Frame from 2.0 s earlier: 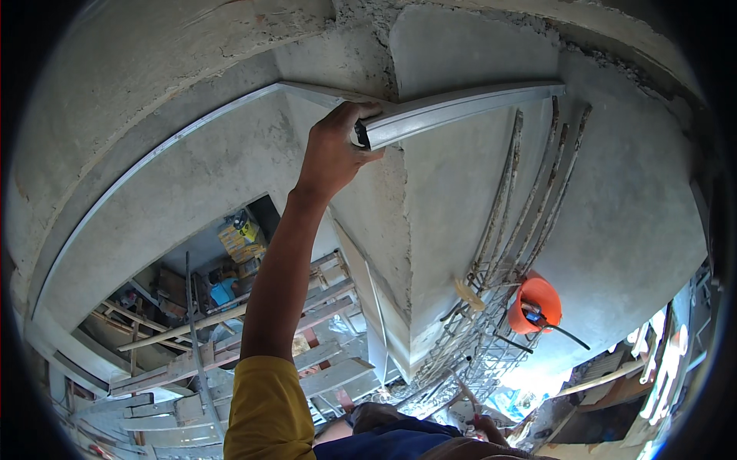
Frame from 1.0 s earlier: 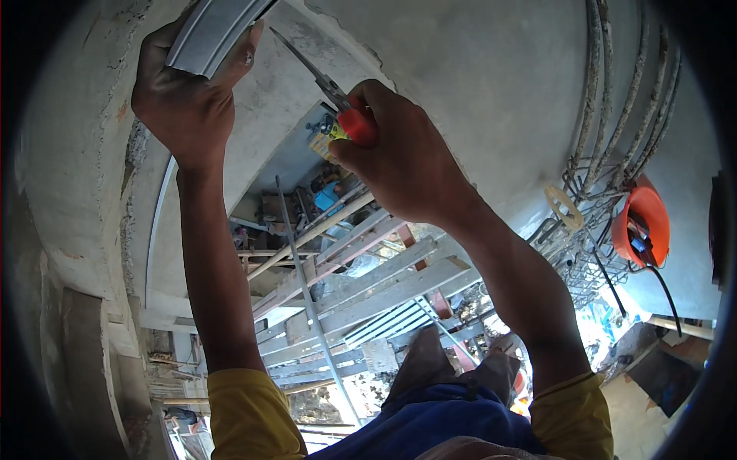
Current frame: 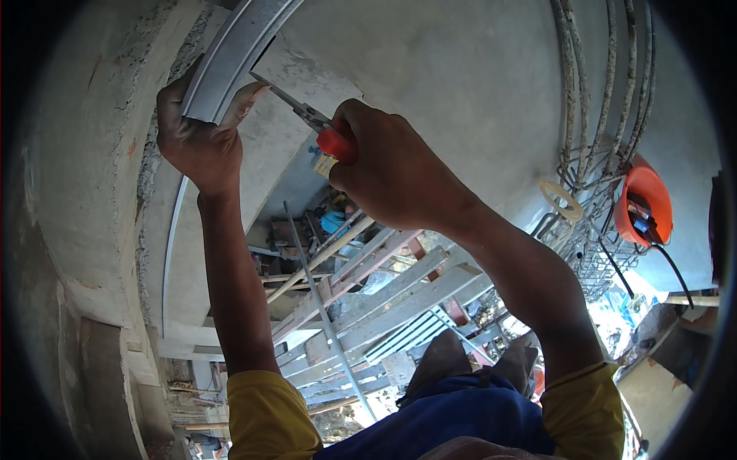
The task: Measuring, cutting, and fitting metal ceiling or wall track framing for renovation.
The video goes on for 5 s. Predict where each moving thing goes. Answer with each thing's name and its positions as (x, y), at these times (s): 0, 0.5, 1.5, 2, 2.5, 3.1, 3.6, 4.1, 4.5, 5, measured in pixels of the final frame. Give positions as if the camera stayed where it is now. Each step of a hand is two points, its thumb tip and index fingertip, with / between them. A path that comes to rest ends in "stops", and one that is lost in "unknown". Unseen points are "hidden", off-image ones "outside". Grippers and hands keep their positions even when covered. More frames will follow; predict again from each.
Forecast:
silver metal framing channel: (259, 17) (266, 12) outside (200, 100) (179, 299) (317, 358) (316, 350) (306, 309) (379, 351) (418, 380)
red-handled tin snips: (320, 124) (322, 125) (322, 120) (373, 12) (193, 302) (413, 326) (500, 309) (491, 312) (484, 320) (475, 340)
left hand: (262, 83)/(215, 73) (258, 80)/(213, 71) (244, 77)/(211, 77) (175, 201)/(138, 180) (141, 353)/(125, 329) (282, 343)/(301, 323) (279, 335)/(297, 305) (304, 318)/(306, 290) (373, 311)/(381, 305) (431, 337)/(431, 322)
right hand: (344, 163)/(344, 142) (349, 171)/(352, 146) (351, 166)/(355, 141) outside (233, 307)/(180, 295) (417, 345)/(412, 321) (497, 332)/(498, 311) (489, 336)/(491, 312) (478, 337)/(481, 320) (477, 361)/(484, 346)

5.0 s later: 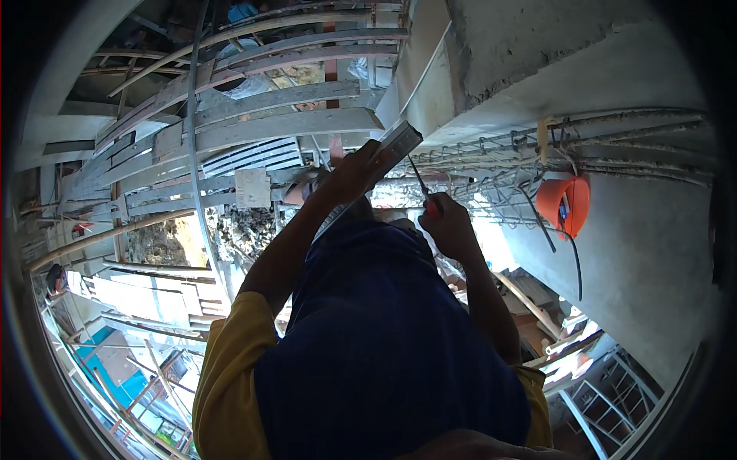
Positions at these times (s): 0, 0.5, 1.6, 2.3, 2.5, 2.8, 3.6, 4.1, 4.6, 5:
silver metal framing channel: (339, 212) (395, 167) (399, 179) (389, 168) (394, 171) (387, 165) (376, 155) (382, 158) (385, 164) (382, 171)
red-handled tin snips: (426, 193) (428, 212) (423, 220) (417, 204) (420, 203) (414, 193) (411, 189) (407, 186) (410, 191) (410, 194)
left hand: (381, 164)/(388, 147) (406, 182)/(382, 173) (385, 199)/(382, 181) (375, 189)/(369, 173) (379, 190)/(373, 174) (377, 190)/(372, 176) (376, 178)/(365, 169) (380, 181)/(372, 169) (381, 184)/(368, 166) (372, 187)/(363, 170)
right hand: (421, 217)/(431, 204) (422, 228)/(434, 219) (420, 229)/(427, 232) (410, 213)/(425, 217) (414, 214)/(427, 217) (412, 200)/(421, 201) (407, 203)/(417, 198) (404, 201)/(415, 198) (408, 201)/(417, 201) (410, 205)/(418, 205)

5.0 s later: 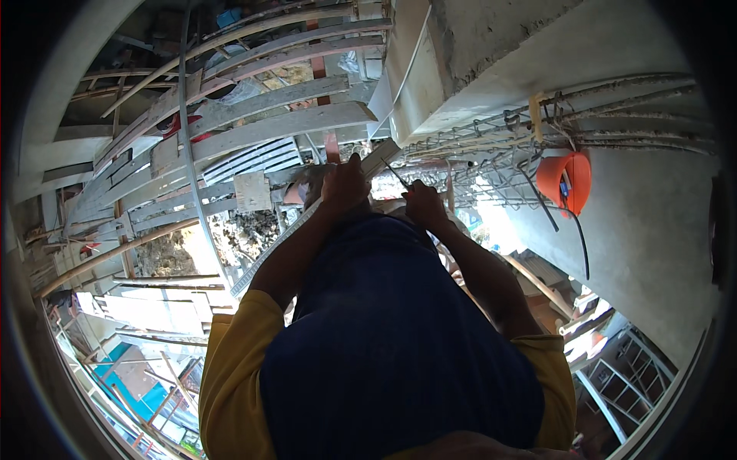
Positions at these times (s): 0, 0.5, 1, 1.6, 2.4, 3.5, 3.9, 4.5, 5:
silver metal framing channel: (373, 162) (378, 171) (309, 202) (370, 142) (389, 156) (391, 162) (393, 164) (326, 199) (294, 229)
red-handled tin snips: (404, 183) (406, 186) (407, 196) (410, 182) (412, 180) (416, 185) (416, 188) (407, 182) (389, 177)
left hand: (364, 180)/(353, 164) (370, 192)/(365, 166) (367, 184)/(363, 166) (372, 157)/(367, 156) (391, 178)/(375, 159) (386, 183)/(375, 155) (388, 190)/(379, 160) (378, 181)/(373, 160) (353, 181)/(347, 172)
right hand: (405, 194)/(414, 193) (408, 193)/(414, 193) (405, 207)/(414, 207) (404, 194)/(415, 189) (400, 197)/(415, 195) (410, 198)/(424, 198) (407, 198)/(424, 199) (399, 199)/(407, 197) (387, 196)/(397, 192)

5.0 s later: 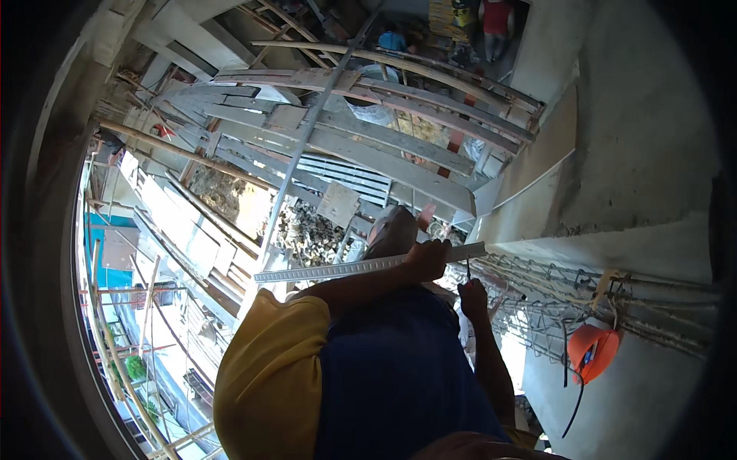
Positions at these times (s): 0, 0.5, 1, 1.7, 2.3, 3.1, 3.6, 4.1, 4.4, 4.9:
silver metal framing channel: (374, 264) (413, 201) (337, 130) (286, 125) (277, 103) (307, 135) (278, 129) (294, 134) (302, 130) (314, 131)
red-handled tin snips: (469, 275) (443, 226) (369, 144) (306, 108) (288, 83) (307, 116) (275, 102) (284, 111) (298, 113) (313, 118)
left hand: (445, 261)/(445, 251) (410, 214)/(410, 209) (331, 146)/(331, 140) (291, 130)/(290, 129) (285, 104)/(282, 110) (315, 130)/(313, 141) (280, 114)/(277, 134) (299, 117)/(298, 138) (312, 115)/(310, 137) (323, 115)/(323, 138)
right hand: (458, 289)/(467, 290) (434, 241)/(443, 240) (367, 154)/(375, 156) (313, 106)/(317, 101) (295, 77)/(294, 77) (306, 110)/(308, 108) (278, 93)/(277, 99) (283, 102)/(284, 109) (297, 106)/(296, 113) (313, 111)/(314, 115)

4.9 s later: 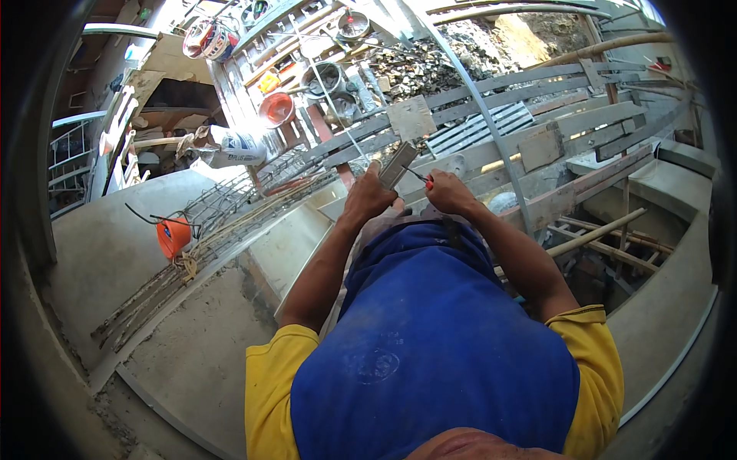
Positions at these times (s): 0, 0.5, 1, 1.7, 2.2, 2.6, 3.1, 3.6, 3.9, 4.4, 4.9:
silver metal framing channel: (391, 172) (385, 176) (376, 187) (374, 191) (386, 183) (403, 175) (420, 162) (426, 164) (422, 167) (409, 169) (389, 163)
red-handled tin snips: (425, 179) (419, 183) (409, 194) (406, 197) (419, 191) (435, 180) (450, 163) (457, 169) (449, 171) (446, 176) (438, 175)
left hand: (391, 194)/(378, 173) (391, 194)/(374, 176) (377, 206)/(363, 189) (376, 210)/(361, 193) (381, 202)/(372, 186) (405, 196)/(386, 179) (417, 180)/(405, 166) (427, 183)/(413, 168) (423, 186)/(409, 170) (416, 184)/(402, 170) (396, 170)/(389, 173)
right hand: (427, 186)/(431, 181) (424, 188)/(429, 184) (408, 202)/(418, 192) (407, 205)/(418, 198) (419, 198)/(428, 190) (433, 187)/(442, 181) (450, 172)/(459, 165) (455, 175)/(464, 169) (450, 175)/(458, 173) (446, 181)/(451, 174) (439, 183)/(450, 176)

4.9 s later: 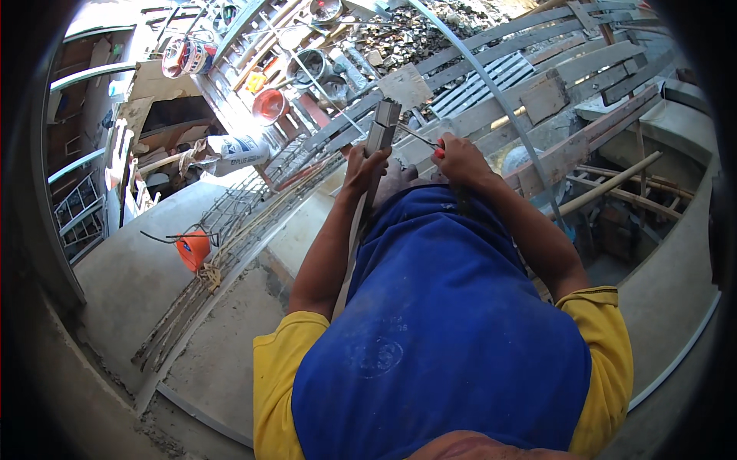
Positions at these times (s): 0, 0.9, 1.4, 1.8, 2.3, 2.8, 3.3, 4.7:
silver metal framing channel: (379, 143) (376, 152) (392, 144) (404, 138) (398, 132) (393, 144) (382, 152) (352, 146)
red-handled tin snips: (433, 145) (423, 150) (440, 142) (453, 134) (441, 135) (438, 145) (426, 155) (462, 176)
left hand: (387, 149)/(382, 152) (393, 159)/(370, 161) (394, 165)/(378, 153) (408, 159)/(391, 143) (401, 153)/(381, 135) (394, 165)/(378, 148) (382, 173)/(366, 154) (371, 157)/(350, 153)
right hand: (435, 154)/(446, 144) (425, 157)/(434, 150) (445, 147)/(448, 141) (455, 137)/(459, 130) (447, 143)/(453, 134) (442, 154)/(445, 144) (431, 163)/(439, 154) (465, 184)/(473, 173)

